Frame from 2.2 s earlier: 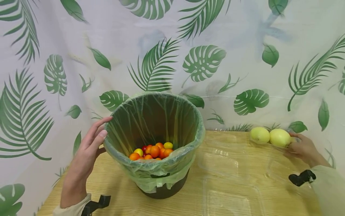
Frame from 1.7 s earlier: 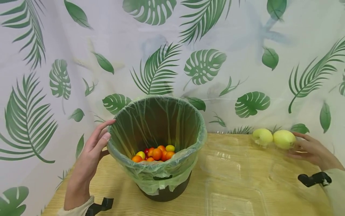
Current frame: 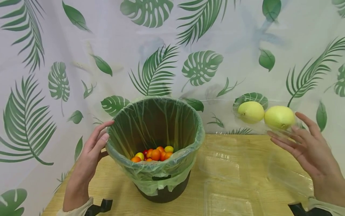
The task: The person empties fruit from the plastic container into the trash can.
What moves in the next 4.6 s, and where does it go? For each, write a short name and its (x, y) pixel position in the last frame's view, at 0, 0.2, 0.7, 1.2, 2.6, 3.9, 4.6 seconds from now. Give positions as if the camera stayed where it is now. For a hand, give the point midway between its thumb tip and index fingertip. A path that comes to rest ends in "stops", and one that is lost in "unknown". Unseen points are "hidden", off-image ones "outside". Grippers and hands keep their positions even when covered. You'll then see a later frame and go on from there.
clear plastic container: (266, 118) (262, 116) (244, 111) (219, 105) (183, 104) (177, 106) (181, 107)
pale yellow-green pear: (251, 112) (246, 111) (230, 107) (205, 102) (171, 106) (166, 107) (143, 145)
pale yellow-green pear: (280, 118) (276, 115) (261, 109) (238, 103) (197, 106) (188, 115) (164, 154)
right hand: (291, 119) (288, 117) (276, 110) (254, 103) (209, 110) (195, 121) (196, 119)

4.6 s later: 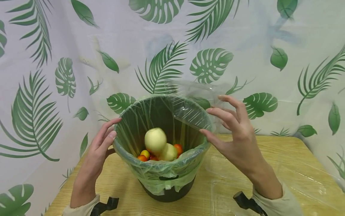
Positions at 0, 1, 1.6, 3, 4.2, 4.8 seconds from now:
clear plastic container: (195, 107) (255, 104) (284, 109) (293, 133) (279, 143) (279, 144)
right hand: (207, 119) (272, 116) (293, 116) (304, 133) (295, 140) unknown

